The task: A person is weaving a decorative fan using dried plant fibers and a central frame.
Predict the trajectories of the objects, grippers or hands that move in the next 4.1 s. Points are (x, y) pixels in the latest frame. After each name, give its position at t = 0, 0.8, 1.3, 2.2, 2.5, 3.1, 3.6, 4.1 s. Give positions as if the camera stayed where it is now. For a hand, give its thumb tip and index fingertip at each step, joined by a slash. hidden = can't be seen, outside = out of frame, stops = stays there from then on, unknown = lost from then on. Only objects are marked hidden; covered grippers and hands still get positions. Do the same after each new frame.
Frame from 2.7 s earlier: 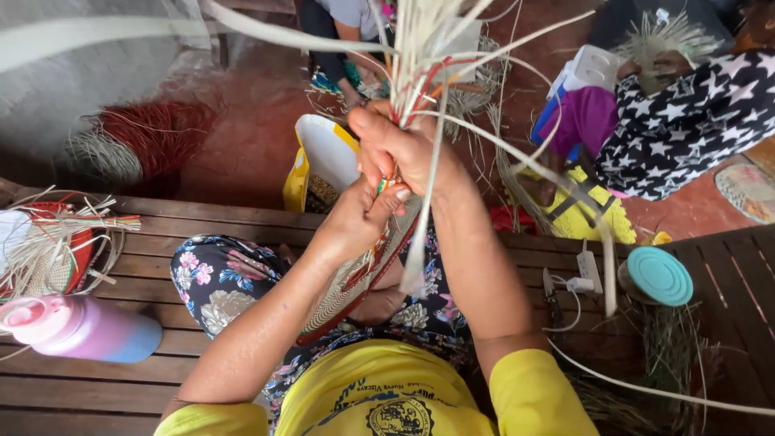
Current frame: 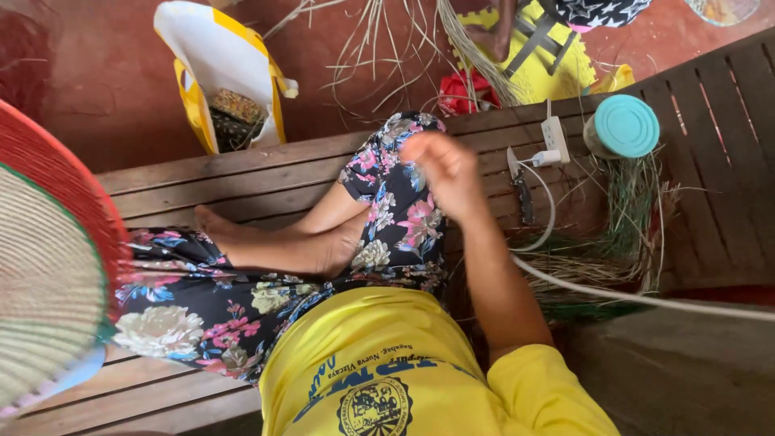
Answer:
round woven fan with red rim: hidden hidden outside (3, 86) (15, 104) (17, 85) (8, 50) (74, 105)
small knife with black handle: (519, 185) (522, 176) (500, 230) (298, 131) (263, 83) (293, 103) (339, 105) hidden
yellow and white bag: (224, 82) (224, 82) (224, 82) (224, 82) (224, 82) (219, 90) (264, 100) (272, 74)
right hand: (414, 151)/(404, 150) (524, 195)/(535, 184) (504, 244)/(515, 237) (310, 162)/(313, 169) (269, 115)/(283, 117) (309, 120)/(314, 121) (363, 123)/(364, 123) (294, 121)/(297, 120)

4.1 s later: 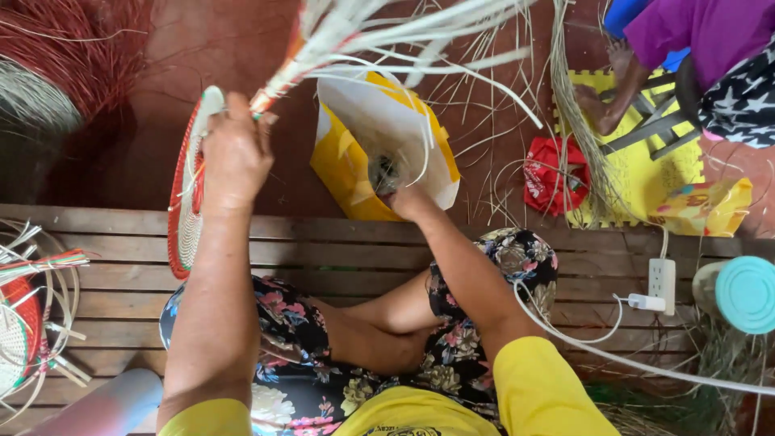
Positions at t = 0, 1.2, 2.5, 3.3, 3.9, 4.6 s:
round woven fan with red rim: (194, 182) (257, 142) (253, 206) (247, 214) (254, 213) (263, 201)
small knife with black handle: hidden (397, 168) (379, 165) (381, 182) (385, 188) (396, 203)
left hand: (269, 118)/(245, 114) (380, 176)/(368, 171) (374, 190)/(364, 181) (377, 190)/(371, 185) (379, 191)/(367, 184) (374, 182)/(361, 175)
right hand: (388, 194)/(388, 186) (400, 169)/(398, 148) (370, 186)/(386, 144) (378, 170)/(368, 161) (377, 173)/(369, 179) (370, 163)/(369, 178)

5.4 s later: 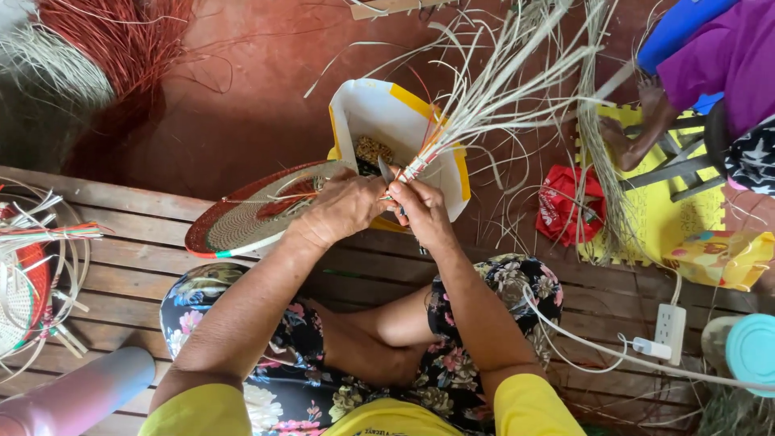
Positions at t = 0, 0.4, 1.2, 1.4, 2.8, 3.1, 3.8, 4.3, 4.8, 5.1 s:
round woven fan with red rim: (269, 208) (270, 203) (262, 204) (257, 206) (104, 102) (214, 160) (241, 198) (397, 434) outside outside
small knife with black handle: (397, 200) (405, 216) (400, 212) (397, 213) (382, 196) (48, 273) (555, 217) hidden hidden hidden
tied bundle of fiber ends: hidden hidden hidden hidden (428, 109) outside (41, 363) stops
left hand: (396, 206)/(383, 200) (388, 196)/(378, 189) (386, 196)/(379, 195) (387, 196)/(376, 195) (159, 105)/(154, 89) (122, 117)/(140, 110) (158, 120)/(172, 111) outside/(256, 347) outside outside
right hand: (393, 182)/(391, 202) (391, 177)/(388, 198) (389, 181)/(387, 197) (386, 178)/(384, 198) (373, 177)/(372, 161) (21, 284)/(35, 226) (556, 224)/(556, 214) (551, 324)/(553, 322) (537, 339)/(545, 322) (536, 356)/(541, 344)

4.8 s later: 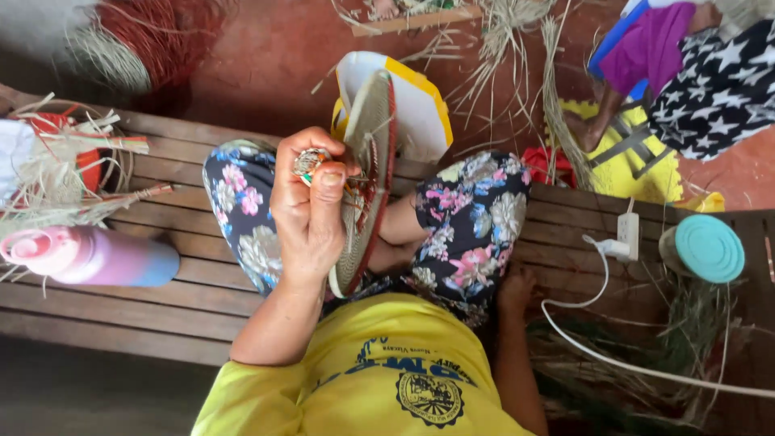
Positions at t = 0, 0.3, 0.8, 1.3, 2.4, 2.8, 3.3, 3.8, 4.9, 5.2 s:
round woven fan with red rim: (363, 182) (375, 187) (379, 192) (373, 206) (380, 213) stops
left hand: (329, 169)/(333, 146) (301, 222)/(347, 174) (384, 258)/(397, 230) (378, 278)/(360, 204) (393, 266)/(405, 269) (399, 265)/(410, 271) (404, 258)/(415, 255) (406, 261)/(414, 266) (394, 268)/(399, 260) (390, 264)/(396, 261)
right hand: (505, 274)/(512, 260) (501, 272)/(505, 263) (441, 299)/(434, 297) (390, 261)/(392, 232) (401, 284)/(400, 287) (391, 291)/(383, 298) (397, 272)/(417, 273) (408, 272)/(410, 275) (390, 271)/(388, 280) (396, 265)/(391, 270)

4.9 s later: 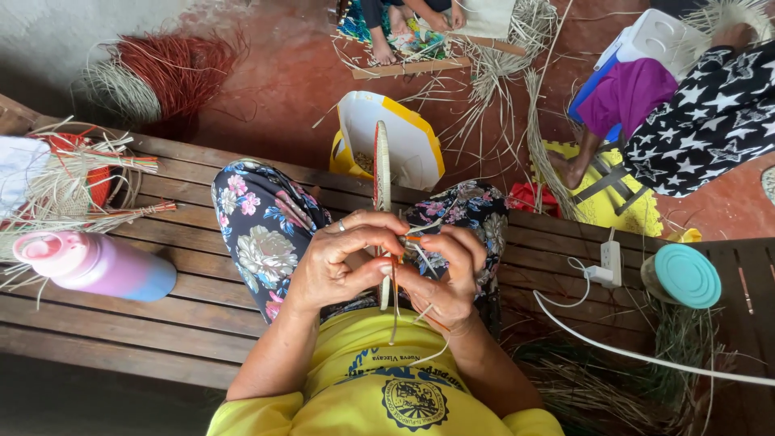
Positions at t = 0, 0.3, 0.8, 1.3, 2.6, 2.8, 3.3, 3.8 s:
left hand: (397, 259)/(401, 253) (393, 255)/(398, 254) (390, 258)/(394, 257) (383, 260)/(381, 261) (366, 258)/(364, 256) (373, 259)/(368, 258) (373, 260)/(367, 261) (373, 256)/(377, 254)
right hand: (392, 266)/(390, 274) (397, 262)/(393, 265) (400, 263)/(402, 257) (394, 262)/(389, 265) (532, 390)/(476, 368) (422, 309)/(413, 303) (391, 266)/(383, 258) (403, 267)/(393, 258)

